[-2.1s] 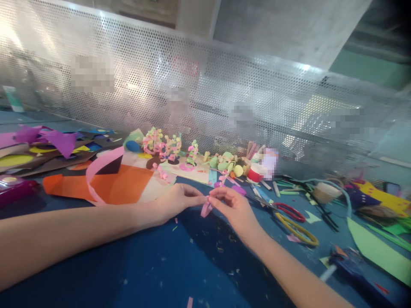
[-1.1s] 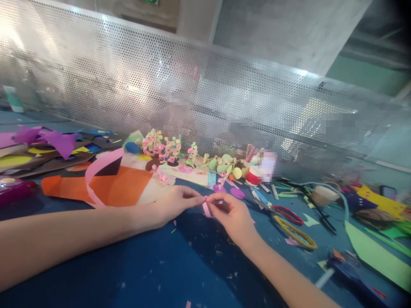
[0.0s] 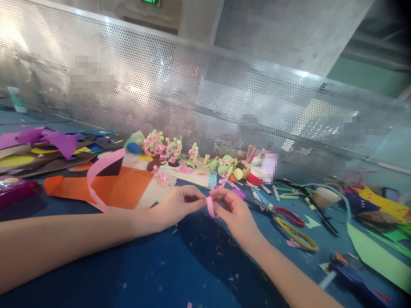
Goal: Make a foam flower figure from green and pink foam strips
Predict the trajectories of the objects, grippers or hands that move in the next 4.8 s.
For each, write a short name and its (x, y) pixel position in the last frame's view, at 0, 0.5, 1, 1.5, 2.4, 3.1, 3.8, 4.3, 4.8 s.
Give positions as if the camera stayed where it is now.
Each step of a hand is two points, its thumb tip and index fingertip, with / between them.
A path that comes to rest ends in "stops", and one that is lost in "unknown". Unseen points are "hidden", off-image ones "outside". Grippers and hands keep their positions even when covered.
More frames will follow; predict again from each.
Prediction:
right hand: (211, 202)/(211, 195) (209, 202)/(210, 205) (210, 204)/(208, 204) (211, 199)/(211, 208) (212, 204)/(209, 202) (213, 198)/(213, 194) (210, 207)/(207, 202) (211, 202)/(211, 201) (212, 201)/(212, 197)

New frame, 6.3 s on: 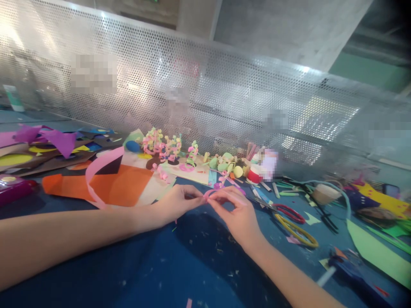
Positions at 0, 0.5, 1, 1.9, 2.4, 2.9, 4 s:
right hand: (213, 200)/(209, 200) (212, 201)/(208, 200) (212, 198)/(211, 201) (213, 197)/(212, 189) (209, 206)/(206, 200) (210, 200)/(213, 198) (211, 198)/(211, 202)

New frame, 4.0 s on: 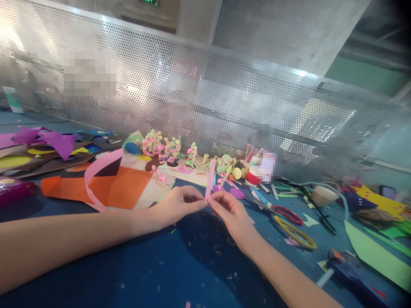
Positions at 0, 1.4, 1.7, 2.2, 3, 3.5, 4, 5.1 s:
small pink foam strip: (209, 192) (206, 204) (207, 204) (204, 201) (204, 195) (206, 193) (208, 195) (207, 205)
right hand: (210, 200)/(209, 204) (209, 203)/(208, 205) (211, 200)/(215, 193) (207, 205)/(205, 200) (209, 203)/(208, 202) (209, 201)/(212, 197) (209, 201)/(208, 203) (210, 204)/(209, 205)

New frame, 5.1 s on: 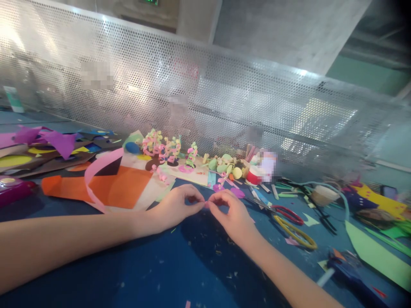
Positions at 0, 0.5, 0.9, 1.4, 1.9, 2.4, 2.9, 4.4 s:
small pink foam strip: (207, 204) (206, 205) (204, 205) (204, 196) (206, 195) (207, 197) stops
left hand: (205, 203)/(204, 206) (207, 202)/(203, 204) (206, 198)/(204, 206) (205, 197)/(206, 202) (207, 200)/(208, 203) (205, 194)/(208, 200) (205, 198)/(205, 196) (208, 201)/(210, 199)
right hand: (211, 203)/(209, 204) (208, 201)/(209, 205) (211, 199)/(214, 196) (209, 201)/(209, 202) (211, 199)/(211, 193) (212, 198)/(210, 197) stops

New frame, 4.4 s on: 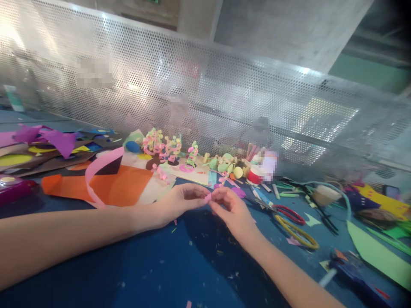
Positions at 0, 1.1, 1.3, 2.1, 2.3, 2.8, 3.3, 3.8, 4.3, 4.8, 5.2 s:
small pink foam strip: (208, 198) (208, 200) (209, 200) (206, 196) (206, 195) (204, 195) (204, 183) (207, 176) (209, 177) (208, 178) (206, 196)
scissors with red and yellow handles: (277, 215) (277, 215) (277, 215) (277, 212) (277, 212) (277, 211) (264, 229) (236, 224) (235, 222) (241, 223) (286, 218)
left hand: (210, 201)/(212, 198) (211, 202)/(214, 201) (211, 203)/(214, 201) (207, 197)/(205, 199) (208, 196)/(207, 195) (206, 195)/(204, 199) (204, 184)/(204, 187) (210, 177)/(210, 181) (212, 179)/(214, 182) (211, 179)/(211, 183) (209, 196)/(208, 195)
right hand: (210, 201)/(212, 198) (215, 196)/(213, 200) (214, 197)/(213, 199) (237, 193)/(236, 195) (281, 213)/(281, 214) (288, 225)/(286, 215) (253, 217)/(250, 245) (226, 217)/(246, 248) (223, 218)/(242, 246) (232, 218)/(245, 246) (283, 215)/(299, 232)

